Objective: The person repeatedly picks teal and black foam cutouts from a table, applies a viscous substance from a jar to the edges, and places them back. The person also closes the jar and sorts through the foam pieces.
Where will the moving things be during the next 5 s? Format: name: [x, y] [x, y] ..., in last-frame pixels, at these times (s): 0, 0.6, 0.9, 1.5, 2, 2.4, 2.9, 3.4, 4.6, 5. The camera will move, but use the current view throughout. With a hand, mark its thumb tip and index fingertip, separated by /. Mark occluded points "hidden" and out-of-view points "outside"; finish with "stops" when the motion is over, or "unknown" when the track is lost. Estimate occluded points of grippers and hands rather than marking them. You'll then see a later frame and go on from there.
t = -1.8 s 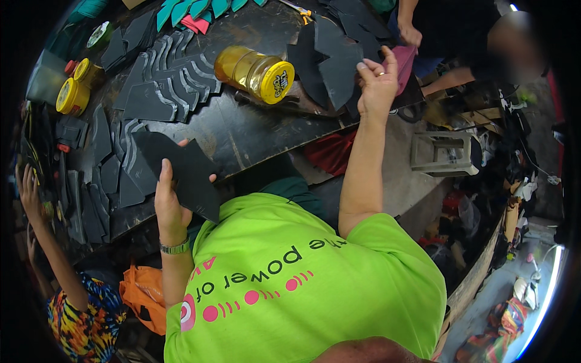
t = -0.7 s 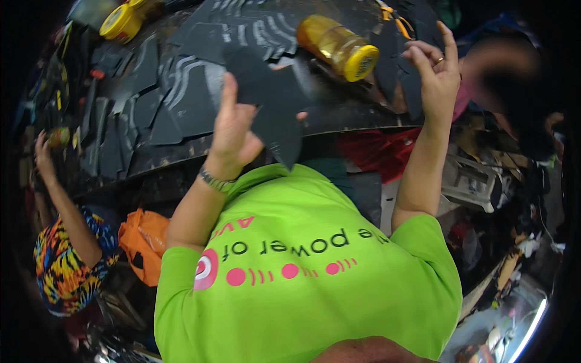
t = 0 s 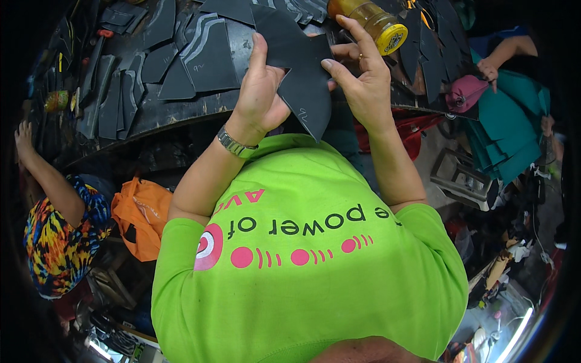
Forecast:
black wing-shaped foam cutout: [300, 68] [338, 56] [510, 84] [434, 56] [409, 46] [409, 58] stops
black foam panel with glued curved edge: [211, 59] [211, 59] [211, 59] [211, 59] [211, 59] [211, 59] [211, 59] [212, 56] [192, 66] [191, 66]
left hand: [252, 35]/[314, 38] [257, 51]/[296, 52] [248, 71]/[268, 66] [275, 83]/[281, 77] [281, 86]/[284, 78] [294, 91]/[296, 81] [233, 91]/[230, 81] [206, 84]/[201, 72] [209, 83]/[186, 59] [205, 83]/[184, 64]
right hand: [324, 64]/[340, 18] [373, 51]/[404, 15] [513, 88]/[537, 100] [441, 65]/[462, 57] [411, 51]/[434, 36] [445, 45]/[473, 41] [249, 83]/[246, 33] [227, 78]/[225, 26] [242, 70]/[249, 18] [238, 66]/[259, 8]

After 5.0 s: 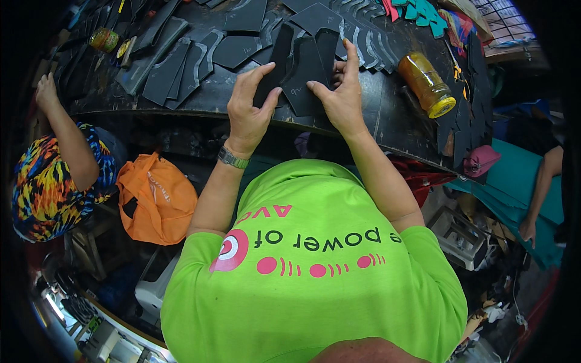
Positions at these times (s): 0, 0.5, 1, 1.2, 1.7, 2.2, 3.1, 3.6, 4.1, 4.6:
black wing-shaped foam cutout: [447, 127] [447, 127] [447, 127] [447, 127] [447, 127] [447, 127] [439, 117] [484, 123] [336, 114] [335, 118]
black foam panel with glued curved edge: [274, 68] [214, 74] [270, 84] [294, 104] [324, 98] [315, 89] [312, 91] [302, 89] [282, 83] [284, 85]
black foam panel with glued curved edge: [304, 83] [299, 39] [320, 72] [358, 108] [369, 112] [383, 105] stops
black foam panel with glued curved edge: [327, 47] [306, 18] [297, 42] stops
left hand: [277, 88]/[268, 63] [214, 88]/[190, 71] [257, 100]/[249, 74] [278, 107]/[287, 86] [316, 121]/[323, 99] [307, 107]/[311, 89] [305, 106]/[308, 93] [305, 104]/[309, 94] [310, 110]/[314, 96] [313, 115]/[316, 103]
right hand: [310, 85]/[346, 41] [304, 54]/[317, 5] [337, 71]/[351, 25] [384, 107]/[381, 70] [350, 126]/[359, 92] [411, 132]/[425, 105] [441, 120]/[466, 105] [493, 124]/[517, 116] [346, 98]/[343, 64] [347, 96]/[347, 64]

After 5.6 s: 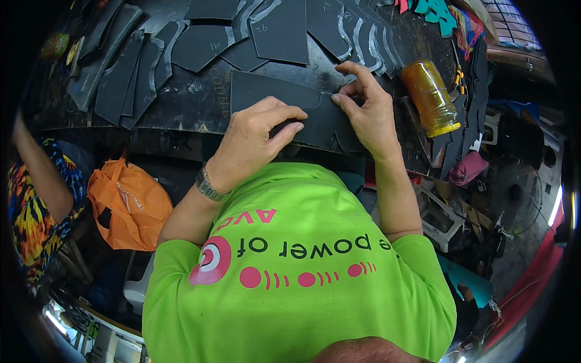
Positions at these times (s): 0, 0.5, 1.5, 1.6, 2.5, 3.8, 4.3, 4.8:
black wing-shaped foam cutout: [325, 125] [322, 125] [311, 125] [311, 126] [310, 124] [281, 119] [305, 130] [312, 125]
left hand: [296, 127]/[300, 115] [296, 128]/[300, 113] [294, 122]/[297, 97] [294, 122]/[297, 97] [296, 120]/[299, 93] [259, 122]/[265, 100] [284, 173]/[286, 120] [302, 144]/[304, 99]
right hand: [336, 98]/[339, 68] [329, 97]/[339, 67] [319, 108]/[333, 76] [317, 109]/[332, 77] [324, 113]/[325, 84] [299, 138]/[290, 123] [308, 147]/[314, 109] [304, 138]/[316, 92]

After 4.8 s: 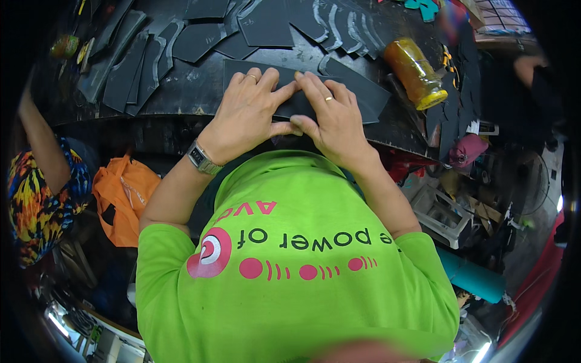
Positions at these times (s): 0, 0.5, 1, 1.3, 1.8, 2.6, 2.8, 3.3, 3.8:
black wing-shaped foam cutout: [298, 102] [310, 104] [292, 124] [290, 119] [273, 109] [279, 110] [273, 102] stops
black foam panel with glued curved edge: [250, 74] [240, 92] [212, 115] [207, 111] [210, 128] [211, 124] [198, 107] [194, 93] [193, 93]
black foam panel with glued curved edge: [361, 86] [344, 85] [325, 99] [327, 109] [319, 121] [327, 90] [329, 91] [334, 90] [337, 91]
left hand: [294, 126]/[292, 84] [306, 98]/[302, 78] [276, 109]/[274, 102] [275, 103]/[272, 96] [207, 112]/[208, 105] [259, 100]/[255, 89] [256, 92]/[260, 78] [262, 86]/[270, 81] [262, 87]/[271, 82]
right hand: [295, 120]/[301, 75] [352, 95]/[361, 62] [334, 88]/[338, 59] [314, 86]/[318, 68] [304, 95]/[310, 80] [313, 107]/[313, 68] [307, 104]/[309, 70] stops

